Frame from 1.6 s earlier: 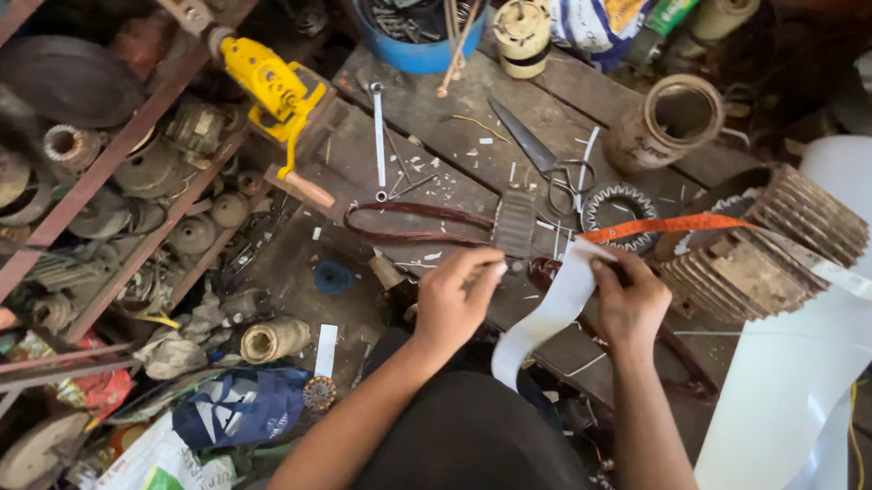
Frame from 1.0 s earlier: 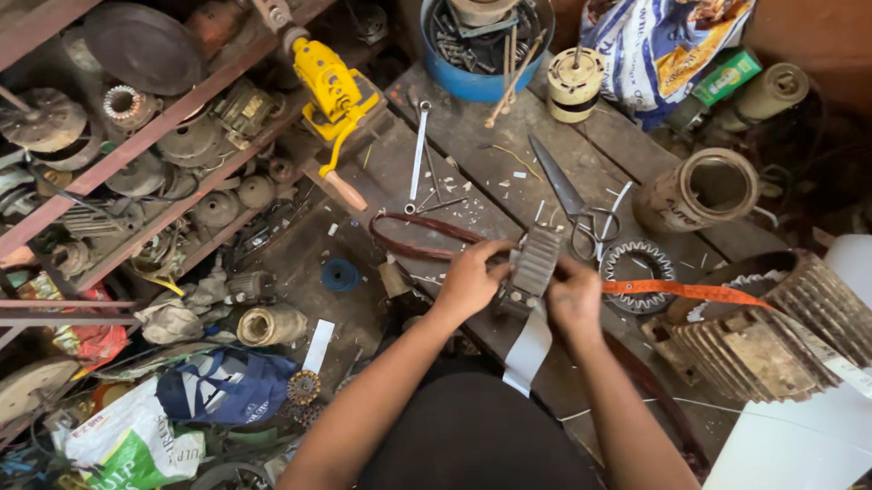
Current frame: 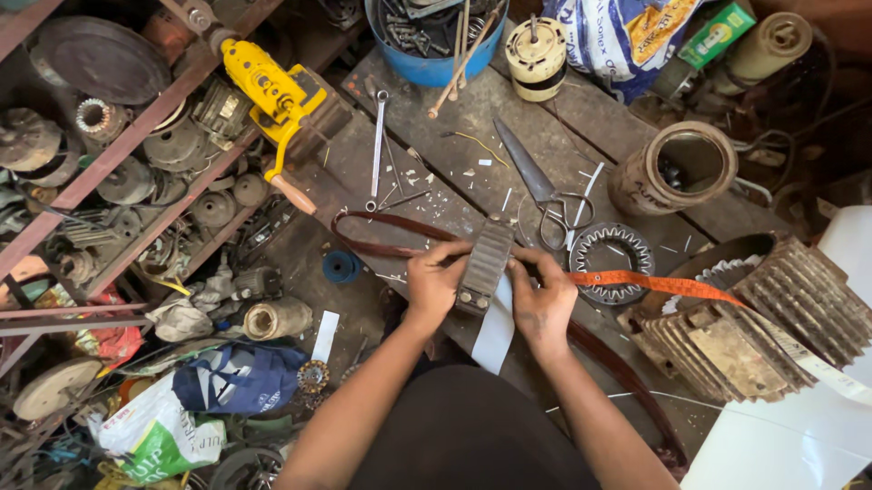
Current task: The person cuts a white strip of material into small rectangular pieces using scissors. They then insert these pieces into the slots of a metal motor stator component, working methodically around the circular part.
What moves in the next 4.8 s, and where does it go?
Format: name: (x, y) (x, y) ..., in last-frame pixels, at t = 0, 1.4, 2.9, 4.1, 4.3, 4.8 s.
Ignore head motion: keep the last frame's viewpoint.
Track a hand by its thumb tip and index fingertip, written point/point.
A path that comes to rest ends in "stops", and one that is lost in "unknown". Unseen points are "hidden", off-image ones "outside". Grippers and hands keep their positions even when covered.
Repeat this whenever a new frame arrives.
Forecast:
wide white insulation strip: (497, 320) (516, 354) (386, 230) (346, 72) (358, 91) (373, 104)
large metal scissors: (542, 191) (542, 191) (540, 203) (524, 318) (513, 310) (520, 302)
small ribbed metal stator: (484, 267) (466, 285) stops
left hand: (471, 257)/(469, 246) (521, 380)/(523, 351) (411, 313)/(381, 236) (423, 238)/(367, 135) (421, 242)/(374, 139) (423, 243)/(381, 137)
right hand: (514, 260)/(518, 251) (560, 362)/(570, 359) (555, 246)/(568, 211) (529, 345)/(500, 308) (494, 378)/(489, 310) (502, 367)/(499, 303)

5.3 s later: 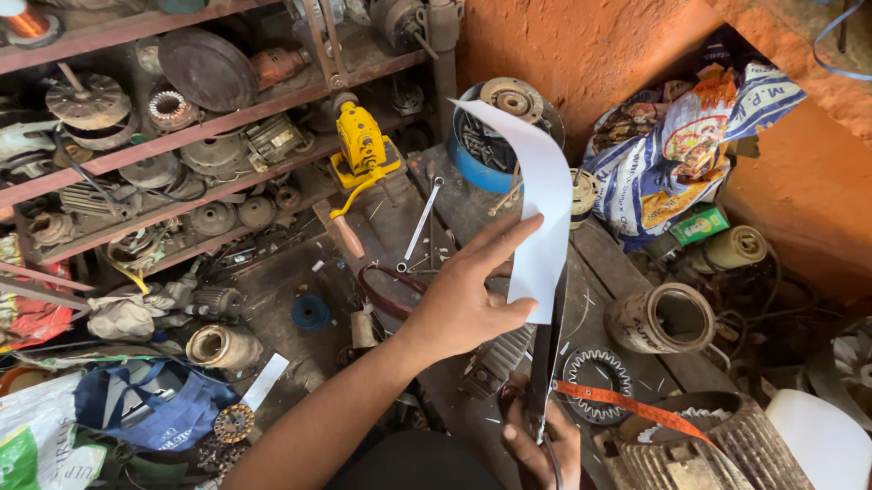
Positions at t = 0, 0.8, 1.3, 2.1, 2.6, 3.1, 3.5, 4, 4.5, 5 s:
wide white insulation strip: (545, 193) (571, 232) (574, 284) (606, 287) (597, 314) (590, 320) (590, 347) (595, 371) (608, 384) (557, 320)
large metal scissors: (542, 374) (568, 359) (555, 391) (577, 391) (586, 377) (578, 380) (593, 367) (623, 341) (651, 329) (678, 375)
left hand: (529, 304)/(540, 216) (535, 351)/(556, 267) (577, 297)/(590, 224) (581, 361)/(608, 283) (570, 390)/(600, 309) (589, 348)/(608, 286) (609, 319)/(633, 254) (616, 348)/(645, 281) (624, 374)/(650, 309) (569, 277)/(567, 233)
right hand: (506, 430)/(520, 379) (530, 410)/(523, 396) (512, 435)/(516, 427) (540, 445)/(535, 403) (547, 426)/(546, 384) (536, 428)/(534, 395) (554, 409)/(550, 375) (568, 397)/(563, 361) (594, 374)/(591, 346) (635, 374)/(657, 351)

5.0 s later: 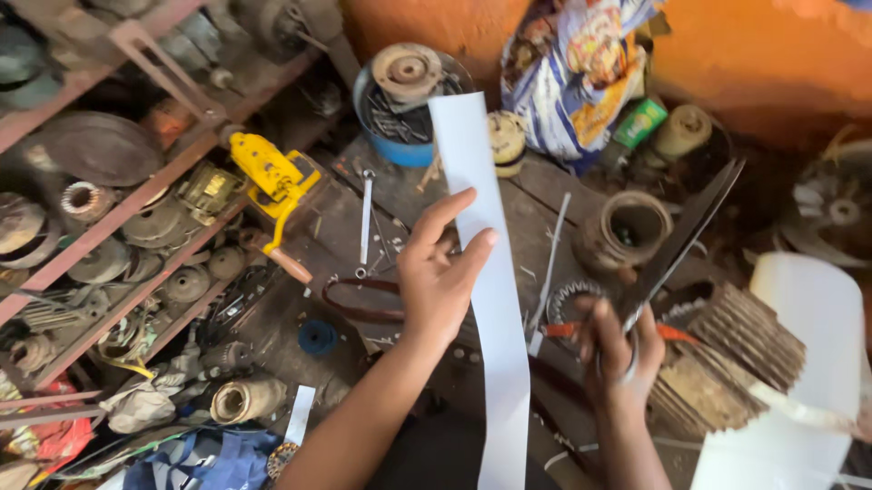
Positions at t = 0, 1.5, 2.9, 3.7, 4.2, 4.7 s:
wide white insulation strip: (493, 286) (599, 334) (516, 227) (521, 248) (517, 269) (510, 228)
large metal scissors: (643, 289) (739, 317) (589, 344) (517, 340) (524, 348) (551, 355)
long thin white offcut: (552, 265) (552, 255) (490, 163) stops
left hand: (491, 239)/(472, 196) (530, 335)/(527, 334) (473, 251)/(470, 223) (466, 273)/(459, 247) (461, 271)/(448, 279) (455, 236)/(451, 229)
right hand: (598, 305)/(617, 271) (617, 377)/(644, 348) (571, 428)/(508, 395) (485, 409)/(479, 373) (484, 413)/(476, 377) (526, 432)/(497, 393)

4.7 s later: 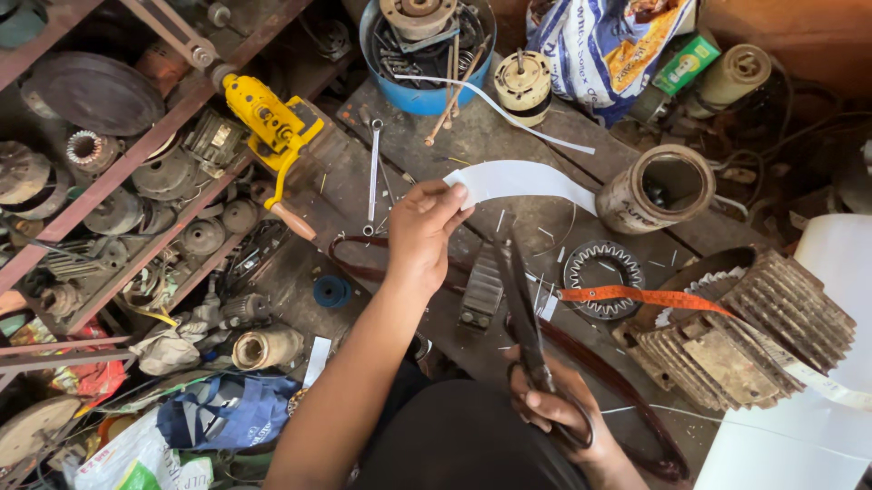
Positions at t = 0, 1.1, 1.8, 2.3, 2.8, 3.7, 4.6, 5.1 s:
wide white insulation strip: (525, 178) (575, 219) (621, 250) (621, 250) (526, 242) (501, 155) stops
large metal scissors: (531, 351) (529, 323) (569, 276) (570, 237) (581, 224) stops
small white rectangular piece: hidden (510, 231) (467, 201) (474, 189) (454, 174) (497, 335) (501, 361) hidden
left hand: (460, 190)/(456, 183) (507, 228)/(507, 221) (469, 202)/(465, 190) (478, 193)/(471, 186) (455, 170)/(450, 166) (482, 327)/(485, 314) (494, 355)/(493, 353) (446, 292)/(453, 276)
right hand: (534, 396)/(507, 355) (510, 365)/(510, 324) (563, 301)/(597, 274) (570, 287)/(592, 257) (540, 253)/(538, 222) (491, 358)/(502, 319) (507, 373)/(510, 356) (501, 292)/(501, 283)

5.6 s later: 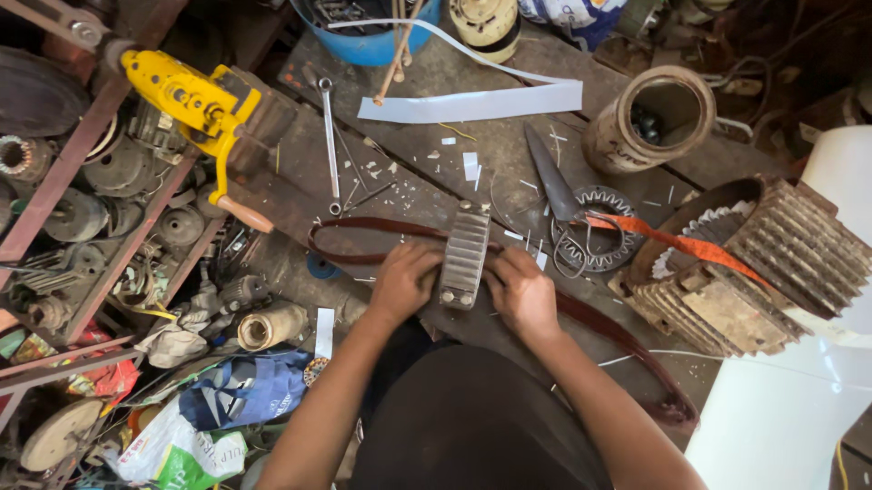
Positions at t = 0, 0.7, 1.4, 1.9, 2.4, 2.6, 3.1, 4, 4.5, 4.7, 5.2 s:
copper wire coil: (377, 241) (377, 241) (373, 241) (380, 249) (389, 252) (395, 251) (422, 243) (410, 223) (405, 221) (404, 226) (433, 246)
left hand: (434, 270)/(441, 257) (432, 274)/(441, 259) (410, 280)/(442, 262) (368, 274)/(372, 271) (437, 246)/(441, 235) (449, 255)/(452, 237) (438, 251)/(436, 233) (450, 256)/(458, 245) (450, 250)/(458, 236) (454, 248)/(461, 233) (442, 249)/(443, 236)
right hand: (485, 273)/(486, 261) (490, 276)/(489, 262) (496, 259)/(495, 250) (494, 282)/(478, 263) (484, 266)/(474, 252) (460, 266)/(457, 253) (498, 259)/(507, 255) (500, 264)/(499, 245) (496, 259)/(496, 242) (493, 256)/(496, 244) (496, 255)/(493, 232)

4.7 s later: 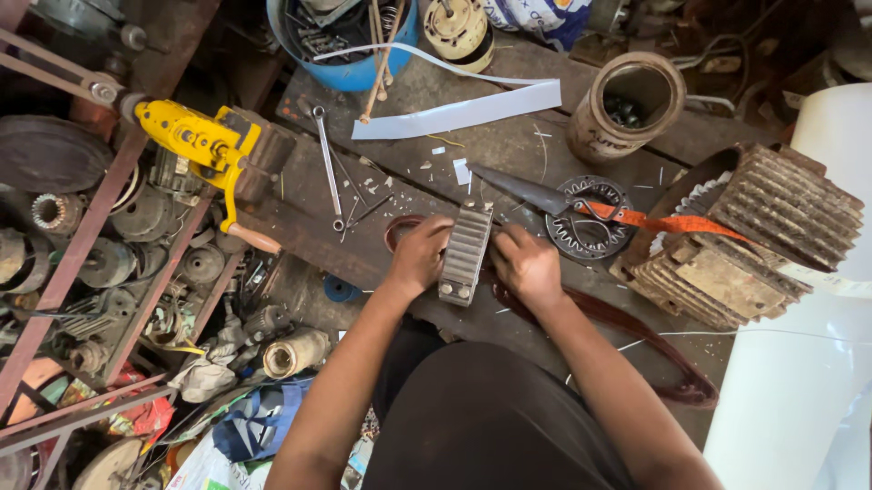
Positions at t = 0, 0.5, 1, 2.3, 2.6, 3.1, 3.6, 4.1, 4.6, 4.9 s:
copper wire coil: (406, 230) (437, 245) (480, 250) (395, 250) (397, 248) (441, 247) (488, 247) (413, 242) stops
left hand: (455, 245)/(460, 230) (444, 247)/(443, 235) (447, 247)/(446, 229) (456, 233)/(452, 201) (457, 235)/(463, 194) (450, 243)/(458, 199) (437, 241)/(432, 195) (464, 270)/(478, 244) (461, 275)/(468, 246) (444, 276)/(459, 252)
right hand: (494, 249)/(495, 236) (496, 246)/(489, 225) (488, 238)/(487, 225) (491, 238)/(493, 227) (491, 240)/(487, 227) (487, 243)/(489, 225) (497, 245)/(496, 226) (511, 271)/(490, 251) (498, 269)/(487, 251) (485, 260)/(484, 248)

